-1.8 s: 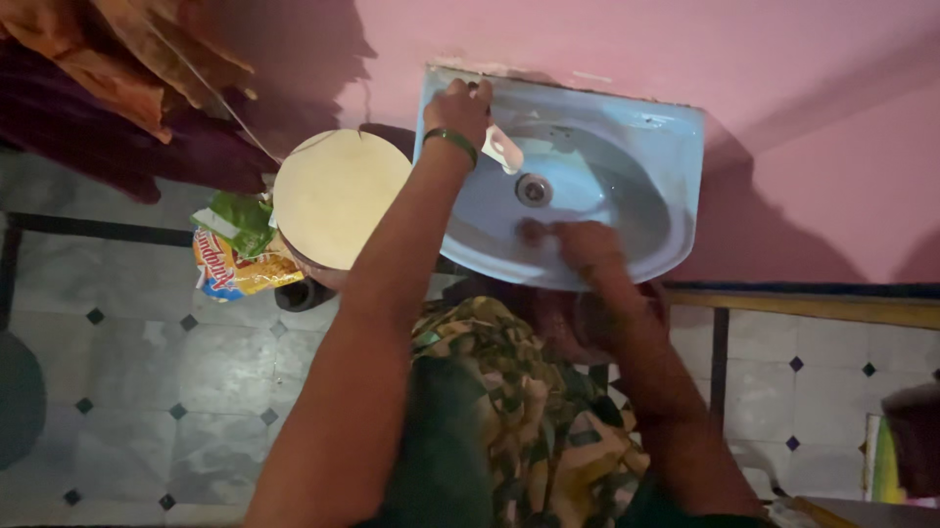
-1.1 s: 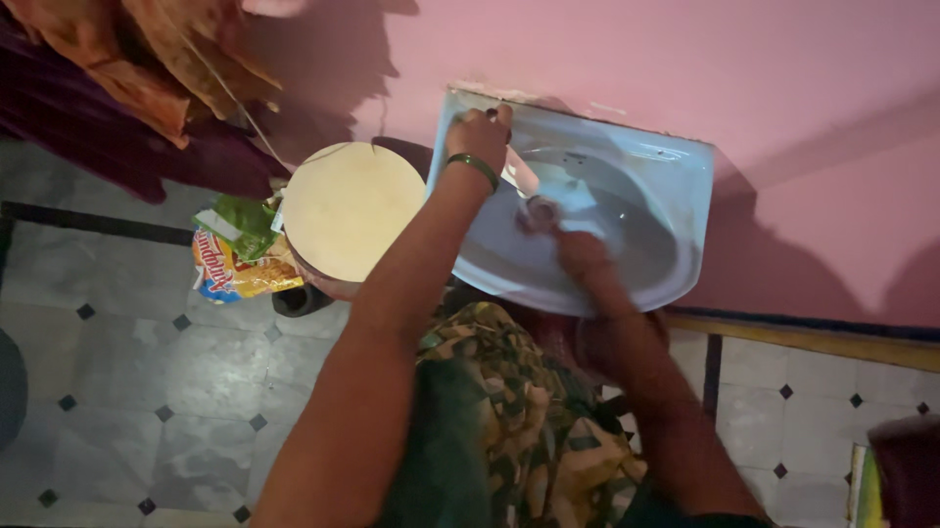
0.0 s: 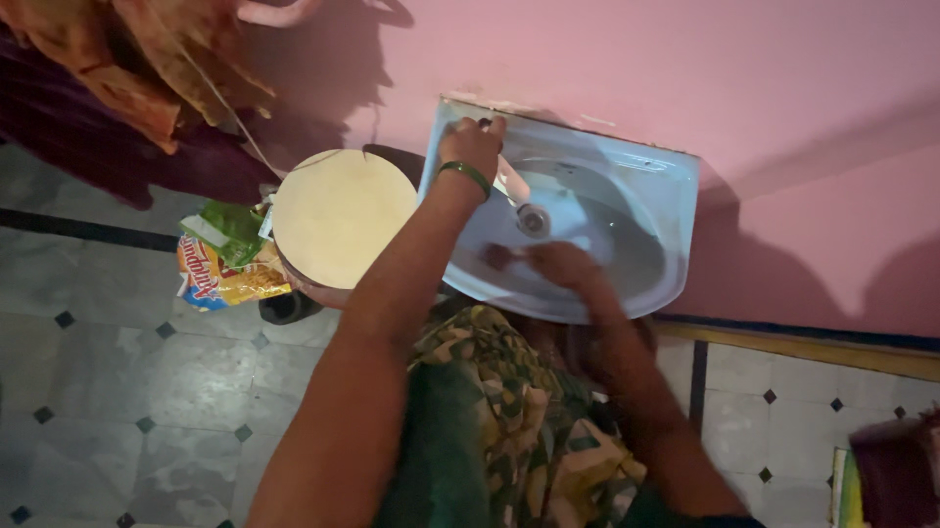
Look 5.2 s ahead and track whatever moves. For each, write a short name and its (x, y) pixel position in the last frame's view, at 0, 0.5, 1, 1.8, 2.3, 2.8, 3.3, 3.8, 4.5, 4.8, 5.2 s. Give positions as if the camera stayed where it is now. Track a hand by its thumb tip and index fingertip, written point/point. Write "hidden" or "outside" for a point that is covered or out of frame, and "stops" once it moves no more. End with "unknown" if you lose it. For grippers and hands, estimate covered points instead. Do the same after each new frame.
dark red scrub brush: (515, 257) (608, 246) (584, 222) (623, 251) (558, 168) (548, 189) (539, 152) (685, 215) (690, 228) (657, 318) (484, 275)
left hand: (488, 150)/(493, 123) (484, 157)/(489, 126) (484, 161)/(489, 125) (490, 156)/(493, 140) (499, 162)/(485, 111) (502, 159)/(472, 121) (499, 160)/(491, 126) stops
right hand: (525, 259)/(519, 252) (613, 253)/(610, 249) (584, 231)/(579, 230) (635, 252)/(632, 246) (576, 195)/(568, 171) (561, 203)/(556, 193) (553, 177)/(550, 152) (655, 222)/(658, 198) (690, 240)/(686, 243) (658, 343)/(669, 322) (506, 301)/(495, 273)

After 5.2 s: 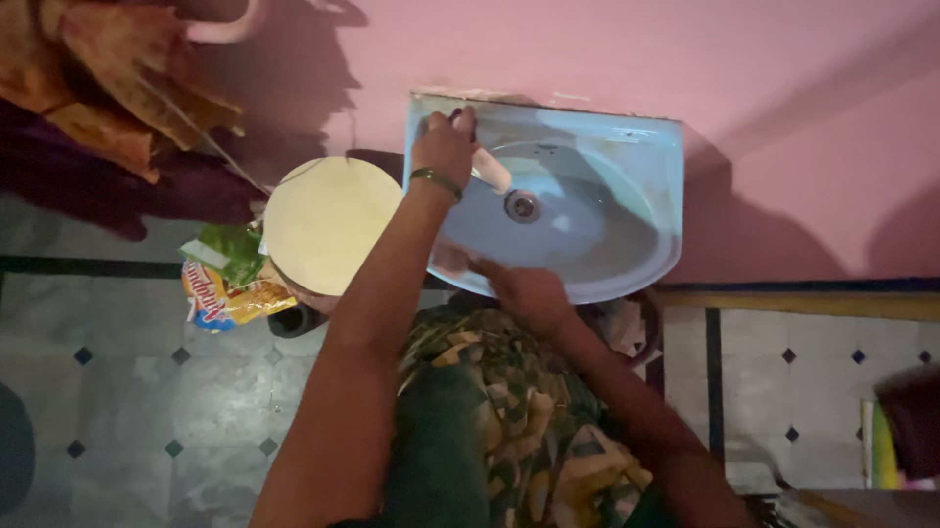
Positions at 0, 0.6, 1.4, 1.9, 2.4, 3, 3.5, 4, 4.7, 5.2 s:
dark red scrub brush: (470, 264) (555, 235) (482, 228) (594, 229) (545, 217) (512, 209) (520, 220) (529, 232) stops
left hand: (475, 144)/(465, 113) (473, 147)/(455, 115) (460, 146)/(460, 112) (466, 146)/(461, 110) (460, 153)/(459, 120) (472, 152)/(458, 116) (470, 151)/(447, 108) (462, 142)/(461, 117) (461, 147)/(471, 135) (458, 153)/(467, 145)
right hand: (494, 287)/(481, 261) (550, 242)/(543, 239) (503, 237)/(502, 233) (609, 221)/(604, 219) (556, 222)/(543, 218) (507, 201)/(510, 198) (500, 175)/(488, 169) (506, 133)/(489, 124) (490, 186)/(482, 183) (605, 204)/(598, 209)

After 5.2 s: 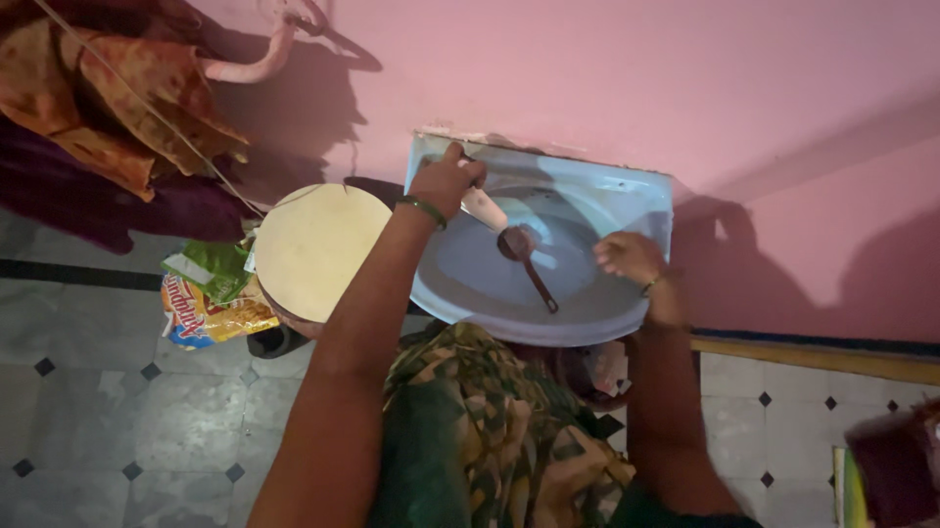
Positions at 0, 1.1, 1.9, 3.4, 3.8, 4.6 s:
dark red scrub brush: (530, 270) (510, 286) (588, 263) (586, 251) (501, 284) (584, 262)
left hand: (466, 189)/(476, 182) (470, 181)/(461, 152) stops
right hand: (602, 245)/(595, 249) (537, 283)/(530, 280) (596, 276)/(578, 266) (588, 256)/(587, 255) (516, 285)/(520, 274) (578, 268)/(579, 267)

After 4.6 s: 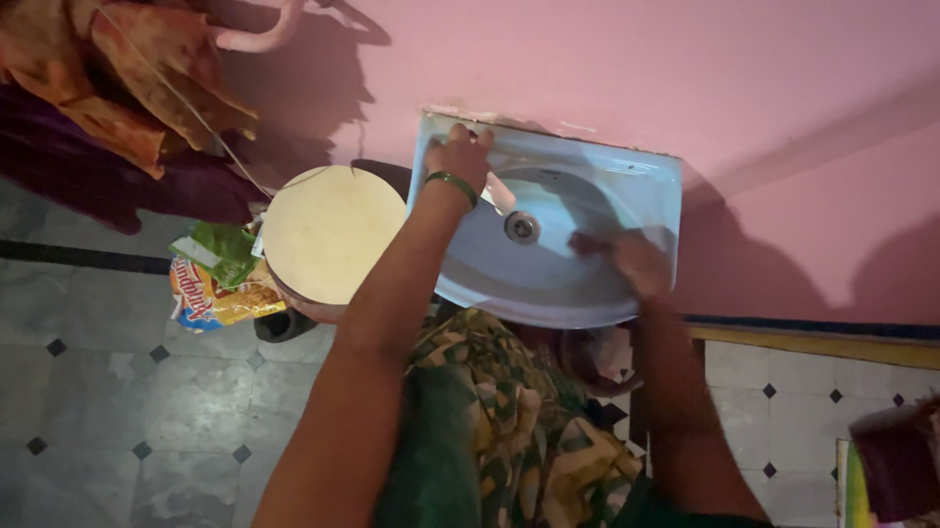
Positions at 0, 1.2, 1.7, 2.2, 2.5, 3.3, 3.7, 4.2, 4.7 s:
dark red scrub brush: (598, 248) (497, 242) (513, 258) (596, 237) (524, 177) (522, 160) (634, 175) (537, 183) (681, 247)
left hand: (488, 169)/(484, 137) (486, 170)/(483, 140) (487, 172)/(483, 141) (488, 171)/(483, 138) (483, 163)/(477, 140) (473, 163)/(461, 120) (484, 163)/(467, 125) (476, 169)/(465, 125) (491, 167)/(478, 124)
right hand: (591, 254)/(592, 253) (513, 249)/(513, 244) (524, 260)/(523, 250) (600, 236)/(602, 233) (539, 196)/(540, 179) (532, 184)/(530, 160) (629, 202)/(626, 178) (550, 204)/(548, 181) (686, 269)/(684, 259)

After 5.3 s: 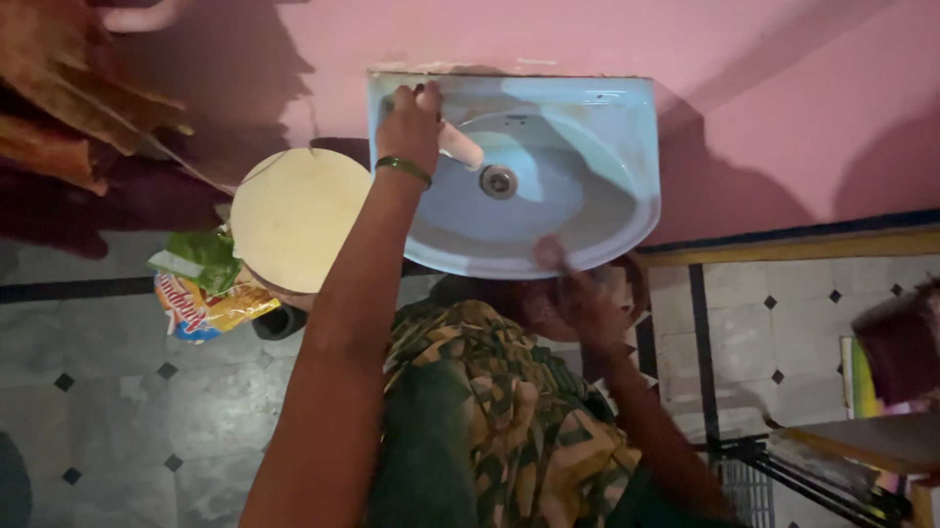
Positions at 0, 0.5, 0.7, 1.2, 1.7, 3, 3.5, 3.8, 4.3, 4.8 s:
dark red scrub brush: (561, 267) (448, 242) (438, 198) (557, 208) (577, 192) (521, 203) (449, 208) (566, 185) (451, 215) (499, 203)
left hand: (441, 124)/(429, 82) (438, 125)/(439, 78) (436, 123)/(437, 77) (442, 118)/(429, 84) (435, 124)/(423, 85) (420, 126)/(423, 91) stops
right hand: (567, 292)/(573, 269) (476, 269)/(460, 241) (457, 218)/(441, 200) (564, 214)/(550, 207) (569, 195)/(570, 190) (529, 205)/(525, 202) (463, 218)/(461, 210) (554, 186)/(569, 193) (471, 221)/(465, 215) (505, 205)/(507, 208)

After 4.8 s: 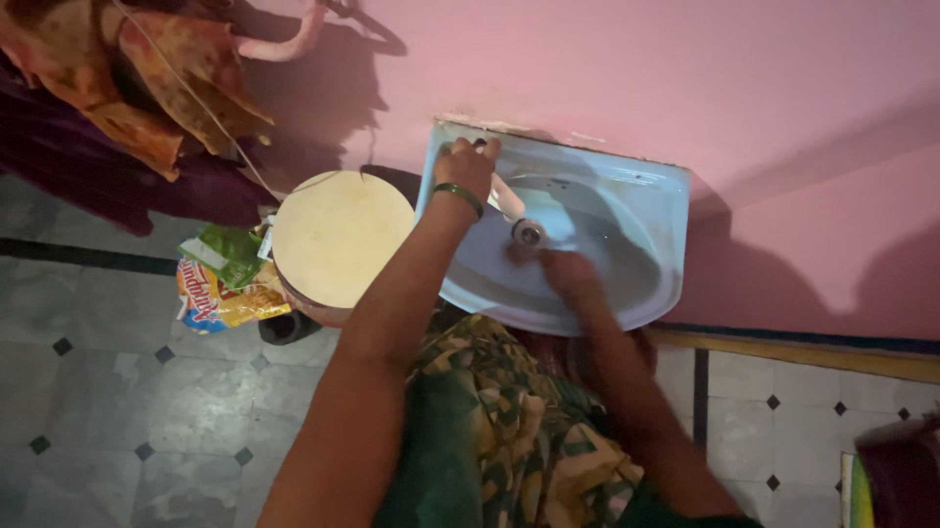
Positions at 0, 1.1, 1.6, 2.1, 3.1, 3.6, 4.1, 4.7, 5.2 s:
dark red scrub brush: (536, 255) (609, 255) (503, 262) (534, 242) (684, 227) (632, 192) (575, 175) (546, 207) (542, 261)
left hand: (480, 175)/(488, 146) (480, 177)/(486, 151) (481, 170)/(485, 146) (485, 167)/(488, 145) (489, 171)/(489, 149) (475, 185)/(493, 145) (374, 471)/(421, 434) (263, 410)/(269, 390) (307, 439)/(311, 417)
right hand: (543, 258)/(543, 261) (606, 250)/(608, 249) (518, 267)/(509, 262) (537, 246)/(542, 252) (672, 232)/(673, 208) (636, 207)/(640, 187) (588, 197)/(582, 173) (561, 227)/(558, 210) (553, 268)/(546, 258)

